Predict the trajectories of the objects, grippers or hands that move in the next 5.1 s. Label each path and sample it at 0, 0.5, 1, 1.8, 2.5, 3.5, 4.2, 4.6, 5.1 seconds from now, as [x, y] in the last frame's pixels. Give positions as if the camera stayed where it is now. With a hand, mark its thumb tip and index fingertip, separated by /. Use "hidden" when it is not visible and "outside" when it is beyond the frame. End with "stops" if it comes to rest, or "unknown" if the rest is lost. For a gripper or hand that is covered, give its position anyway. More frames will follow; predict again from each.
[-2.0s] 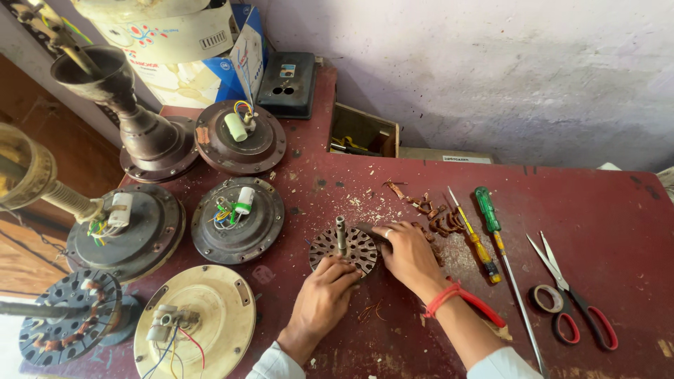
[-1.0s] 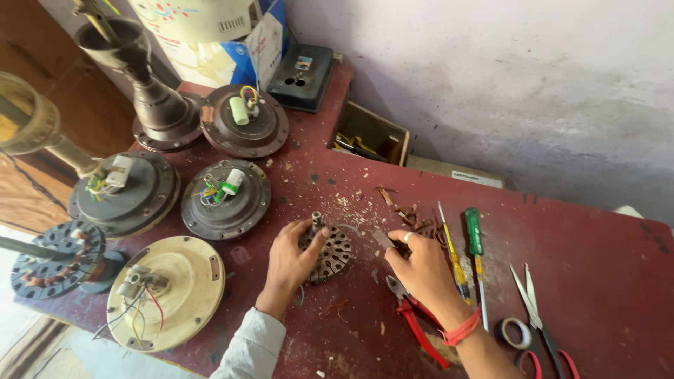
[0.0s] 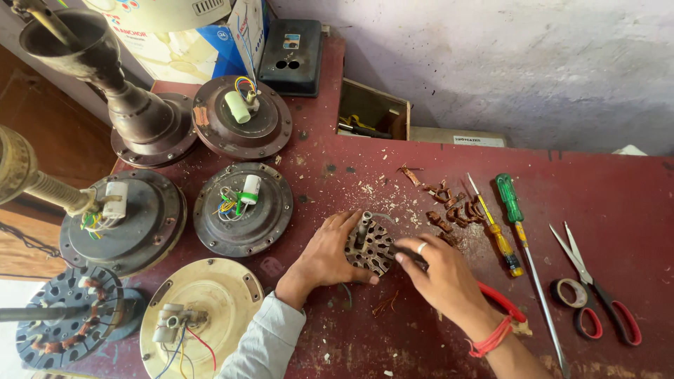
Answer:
small piece of dark sandpaper: [397, 251] [389, 260] [382, 270] [383, 262] [384, 255] [378, 261] [381, 256] [387, 247] [391, 242]
right hand: [400, 260]/[399, 246] [391, 272]/[389, 257] [386, 275]/[386, 269] [383, 266]/[386, 262] [380, 268]/[381, 264] [381, 269]/[380, 266] [383, 268]/[382, 266] [381, 260]/[382, 258] [385, 259]/[385, 258]

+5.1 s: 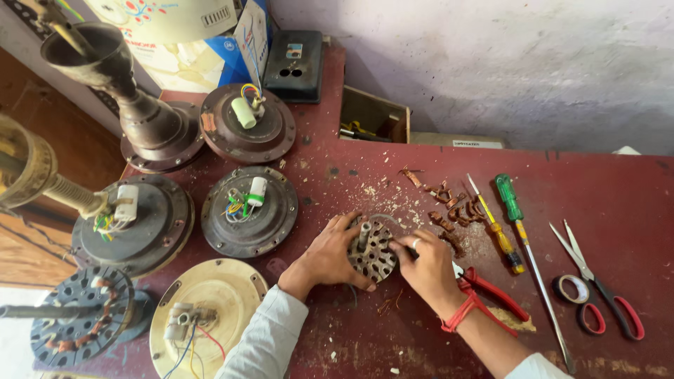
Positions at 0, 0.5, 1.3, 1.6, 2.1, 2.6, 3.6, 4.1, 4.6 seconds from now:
slotted metal fan stator with shaft: [368, 249] [368, 248] [363, 230] stops
left hand: [369, 291]/[363, 221] [370, 289]/[363, 221] [371, 269]/[342, 196] [362, 271]/[354, 199] [361, 271]/[354, 207] [360, 271]/[356, 204] [358, 272]/[360, 200] [354, 273]/[360, 200] [372, 263]/[337, 193]
right hand: [388, 260]/[388, 260] [389, 262]/[386, 262] [376, 252]/[375, 245] [374, 247]/[372, 247] [376, 249]/[374, 248] [375, 250]/[373, 250] [380, 248]/[376, 244] [373, 247]/[372, 245] [374, 241]/[376, 238]

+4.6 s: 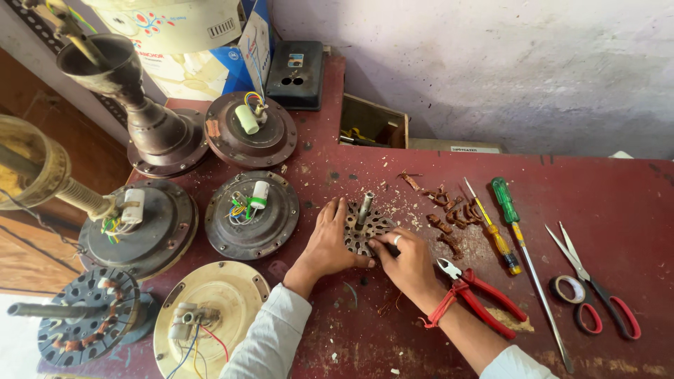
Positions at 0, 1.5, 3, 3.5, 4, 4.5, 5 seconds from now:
right hand: [374, 244]/[376, 242] [379, 241]/[374, 242] [376, 239]/[372, 239] [372, 239]/[369, 235] [377, 236]/[373, 235] [381, 231]/[374, 231] [375, 235]/[377, 230]

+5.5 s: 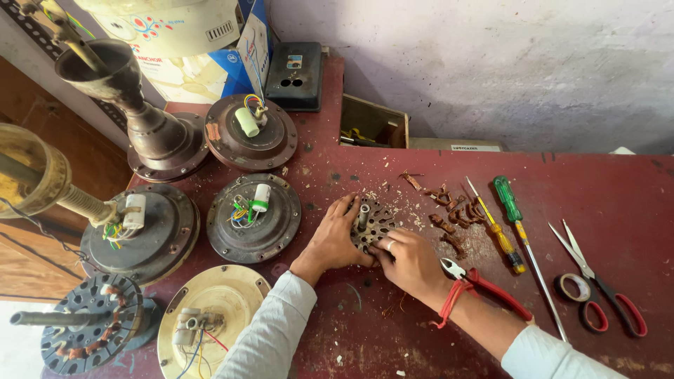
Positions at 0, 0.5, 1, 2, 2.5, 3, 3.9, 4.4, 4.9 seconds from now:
small piece of dark sandpaper: hidden hidden [383, 248] [382, 245] [388, 236] [385, 241] [377, 220] [374, 219] [396, 220]
left hand: [372, 264]/[351, 198] [373, 265]/[353, 198] [371, 266]/[353, 197] [370, 265]/[353, 197] [368, 265]/[354, 197] [370, 266]/[353, 195] [343, 234]/[332, 205] [330, 230]/[324, 213] [349, 216]/[341, 212]
right hand: [384, 241]/[381, 241] [390, 244]/[384, 243] [392, 243]/[389, 243] [389, 240]/[385, 240] [387, 237]/[387, 235] [388, 239]/[384, 237] [381, 225]/[372, 202] [354, 225]/[363, 206] [379, 228]/[394, 198]

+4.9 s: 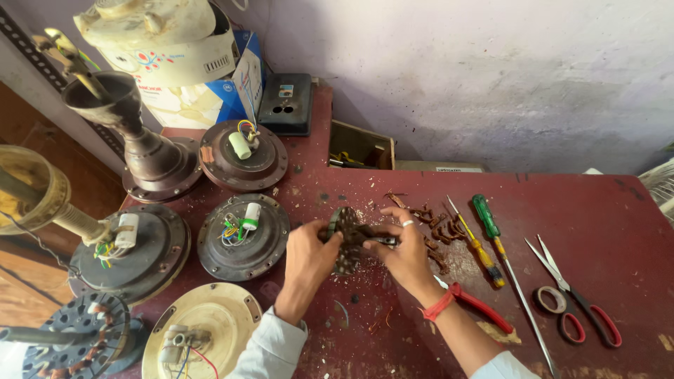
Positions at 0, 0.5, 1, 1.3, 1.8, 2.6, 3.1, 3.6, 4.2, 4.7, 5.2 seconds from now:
slotted metal fan stator with shaft: [343, 241] [335, 231] [346, 233] [347, 238] [351, 241] [351, 240] [354, 241] [353, 242] [356, 240] [357, 237] [363, 239]
small piece of dark sandpaper: [383, 238] [387, 241] [370, 262] [366, 266] [373, 255] [364, 248] [361, 245] [361, 252] [362, 253] [360, 253] [368, 245]
left hand: [337, 235]/[330, 231] [341, 224]/[328, 219] [356, 220]/[359, 211] [352, 212]/[358, 212] [353, 211]/[359, 210] [353, 211]/[359, 210] [353, 208]/[358, 208] [355, 212]/[360, 211] [356, 208]/[361, 209] [357, 208]/[361, 210] [363, 209]/[364, 208]
right hand: [367, 246]/[381, 217] [384, 251]/[383, 227] [366, 251]/[363, 254] [364, 257]/[368, 257] [370, 262]/[373, 251] [363, 239]/[356, 254] [363, 255]/[369, 258] [367, 239]/[357, 253] [362, 242]/[362, 259] [367, 248]/[363, 255] [364, 253]/[365, 257]

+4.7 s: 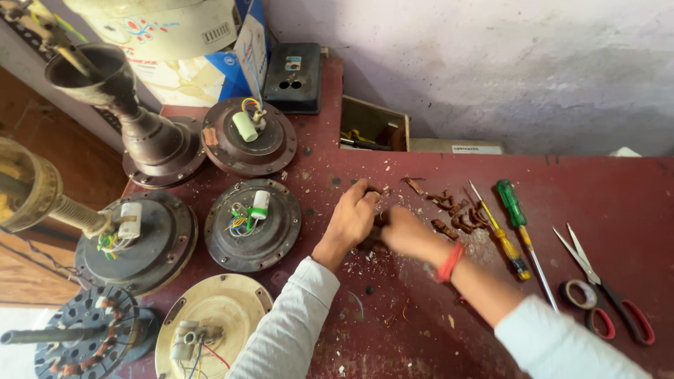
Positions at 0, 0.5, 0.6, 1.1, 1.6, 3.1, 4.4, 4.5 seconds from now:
small piece of dark sandpaper: [373, 238] [381, 230] [375, 241] [384, 234] [371, 234] [370, 235] [377, 244] [383, 251]
right hand: [380, 233]/[375, 240] [377, 239]/[377, 242] [373, 227]/[370, 237] [389, 243]/[391, 233] [375, 226]/[381, 234] [371, 225]/[372, 236] [382, 252]/[382, 248] [385, 258]/[391, 258]

